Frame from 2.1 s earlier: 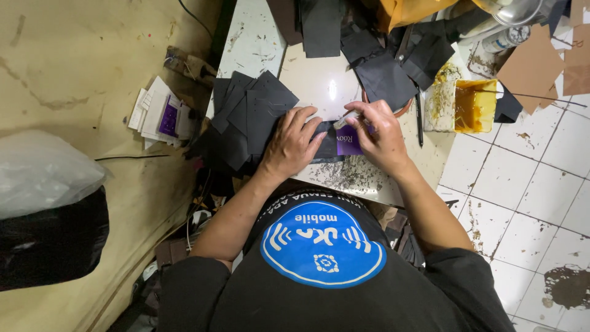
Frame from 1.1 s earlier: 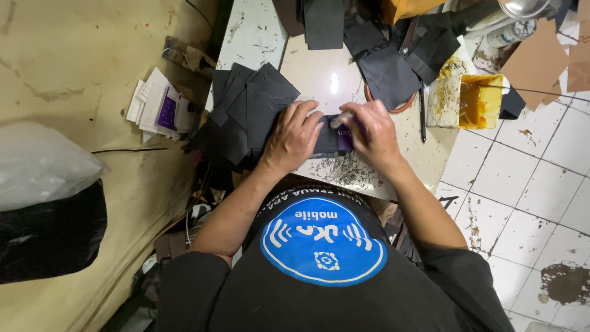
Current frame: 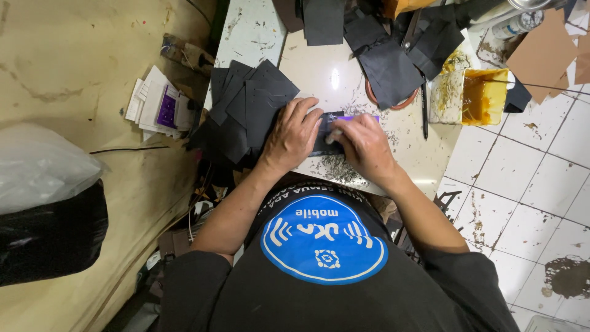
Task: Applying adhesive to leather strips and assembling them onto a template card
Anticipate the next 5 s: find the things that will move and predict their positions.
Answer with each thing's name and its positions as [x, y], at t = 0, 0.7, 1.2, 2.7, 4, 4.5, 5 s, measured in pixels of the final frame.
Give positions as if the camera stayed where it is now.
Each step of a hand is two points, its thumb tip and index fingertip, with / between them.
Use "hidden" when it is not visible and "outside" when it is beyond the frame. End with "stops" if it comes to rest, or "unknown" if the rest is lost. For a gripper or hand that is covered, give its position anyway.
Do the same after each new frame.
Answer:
white glue applicator: [336, 135] [345, 123] [340, 143] [354, 123] [332, 128] [338, 141] [355, 123]
right hand: [334, 135]/[331, 127] [345, 123]/[344, 113] [344, 142]/[338, 136] [355, 123]/[354, 114] [334, 130]/[331, 122] [339, 141]/[337, 134] [356, 122]/[354, 117]

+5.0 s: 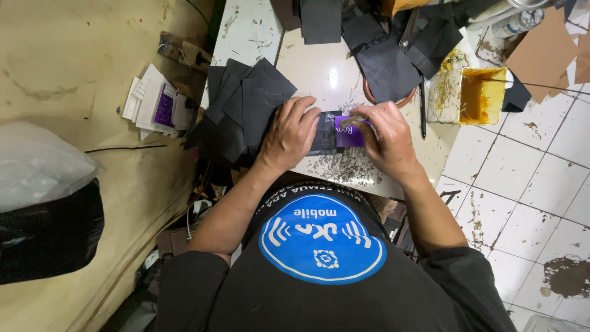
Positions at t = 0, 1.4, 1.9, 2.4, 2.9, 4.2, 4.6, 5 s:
white glue applicator: [353, 121] [360, 111] [389, 104] [390, 118] [382, 104] [398, 94] [525, 110] [487, 96]
purple template card: [354, 132] [354, 132] [354, 132] [354, 132] [354, 132] [354, 95] [346, 82] [336, 82]
black leather card-slot panel: [319, 134] [321, 132] [322, 132] [322, 134] [322, 134] [324, 141] [334, 134] [336, 131]
left hand: [318, 117]/[318, 111] [317, 116]/[319, 110] [319, 117]/[321, 110] [322, 120]/[321, 111] [325, 122]/[323, 108] [324, 124]/[323, 112] [323, 122]/[316, 104] [319, 129]/[310, 101]
right hand: [354, 121]/[352, 115] [367, 110]/[366, 104] [396, 106]/[398, 99] [398, 117]/[400, 111] [390, 111]/[394, 104] [397, 106]/[396, 102] [526, 107]/[530, 105] [488, 92]/[495, 83]

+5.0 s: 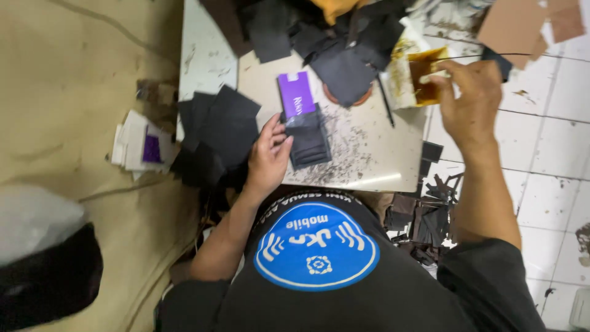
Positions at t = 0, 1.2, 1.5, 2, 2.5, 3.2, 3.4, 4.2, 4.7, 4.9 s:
white glue applicator: [435, 77] [347, 115] [340, 112] [327, 113] [327, 129] [334, 156] [352, 137] [300, 156] [390, 122] [382, 121]
left hand: [290, 140]/[277, 116] [284, 130]/[277, 104] [283, 129]/[277, 104] [282, 128]/[278, 103] [281, 130]/[284, 106] [283, 132]/[285, 108] [280, 131]/[281, 108] [283, 127]/[280, 105] [280, 118]/[283, 98] [325, 99]/[329, 80]
right hand: [434, 74]/[439, 65] [341, 110]/[341, 101] [336, 107]/[336, 100] [322, 108]/[322, 100] [322, 124]/[320, 116] [329, 154]/[327, 147] [340, 139]/[335, 130] [295, 155]/[291, 150] [389, 126]/[401, 127] [384, 126]/[390, 130]

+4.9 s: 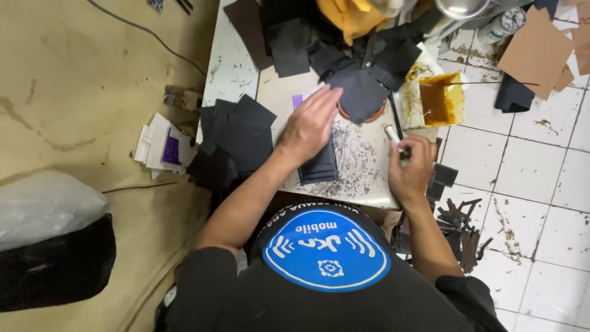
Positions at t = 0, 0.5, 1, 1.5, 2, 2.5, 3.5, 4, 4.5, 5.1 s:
black leather card-slot panel: [318, 162] [318, 162] [318, 162] [318, 162] [318, 162] [318, 162] [316, 154] [317, 149] stops
black lining strip: [360, 93] [361, 97] [374, 111] [315, 172] [312, 157] [312, 157] [312, 156] stops
left hand: [337, 112]/[343, 94] [367, 111]/[362, 92] [363, 123]/[367, 118] [309, 171]/[303, 165] [301, 143]/[296, 149] [302, 142]/[296, 148] [302, 143]/[297, 149] [302, 143]/[296, 149] [299, 142]/[291, 145] [300, 136]/[298, 115]
right hand: [394, 142]/[400, 146] [393, 144]/[399, 146] [390, 152]/[398, 148] [330, 164]/[337, 164] [324, 140]/[320, 132] [327, 143]/[320, 132] [323, 138]/[318, 127] [315, 142]/[311, 130] [314, 139]/[311, 127] [346, 128]/[343, 117]

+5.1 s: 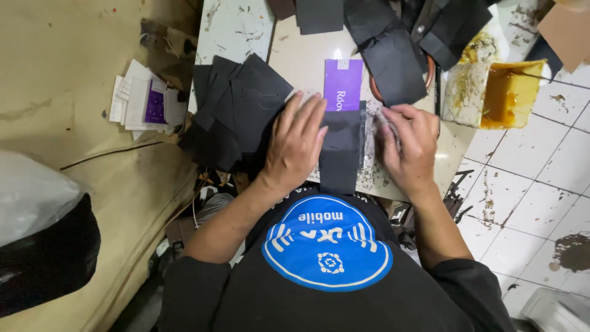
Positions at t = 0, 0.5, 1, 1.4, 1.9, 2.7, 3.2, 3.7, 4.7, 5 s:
purple template card: [343, 85] [343, 85] [343, 85] [343, 85] [343, 85] [343, 85] [343, 85] [385, 135] [387, 140] [389, 110]
black leather card-slot panel: [342, 134] [342, 134] [342, 134] [342, 134] [342, 134] hidden hidden [376, 179] [373, 175] [351, 153]
black lining strip: [339, 152] [340, 157] [338, 161] [342, 160] [341, 163] [329, 164] [329, 164] [373, 197] [374, 199] [349, 179]
left hand: [326, 127]/[326, 101] [333, 150]/[331, 126] [318, 131]/[326, 108] [320, 127]/[322, 105] [314, 126]/[321, 114] [273, 136]/[254, 116] [279, 138]/[260, 115] [307, 149]/[292, 119] [360, 162]/[336, 124] [357, 166]/[349, 163]
right hand: [384, 123]/[383, 109] [363, 137]/[352, 120] [351, 127]/[368, 101] [347, 126]/[382, 88] [361, 125]/[374, 88] [278, 98]/[283, 46] [284, 100]/[286, 48] [458, 107]/[416, 84] [390, 156]/[392, 151] [389, 129]/[393, 131]

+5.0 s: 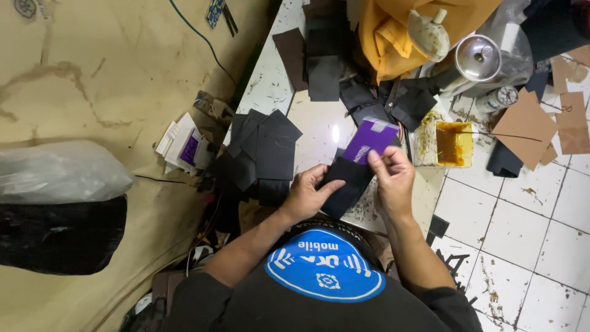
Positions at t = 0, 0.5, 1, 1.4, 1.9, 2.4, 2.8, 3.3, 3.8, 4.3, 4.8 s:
purple template card: [371, 141] [353, 146] [353, 146] [353, 146] [353, 146] [353, 146] [353, 146] [353, 146] [354, 151] [352, 152] [351, 154]
black leather card-slot panel: [345, 181] [327, 175] [328, 170] [330, 162] [335, 166] [332, 170] [333, 170] [331, 168] [323, 94] [331, 68] [332, 71]
black lining strip: [343, 188] [323, 180] [326, 175] [333, 175] [334, 172] [331, 172] [330, 179] [327, 180] [321, 105] [330, 76] [332, 78]
left hand: [349, 182]/[343, 180] [325, 179]/[326, 173] [330, 166]/[333, 163] [324, 166]/[332, 163] [325, 167]/[331, 162] [329, 171]/[334, 164] [331, 172]/[331, 169] [334, 168]/[333, 166] [322, 77]/[308, 62] [324, 59]/[300, 31] [341, 155]/[338, 161]
right hand: [371, 153]/[375, 156] [368, 152]/[375, 131] [345, 172]/[341, 168] [346, 181]/[341, 178] [351, 174]/[347, 169] [347, 170]/[345, 168] [344, 167]/[353, 151] [342, 165]/[350, 146] [343, 161]/[350, 146] [353, 154]/[354, 145] [360, 153]/[355, 148]

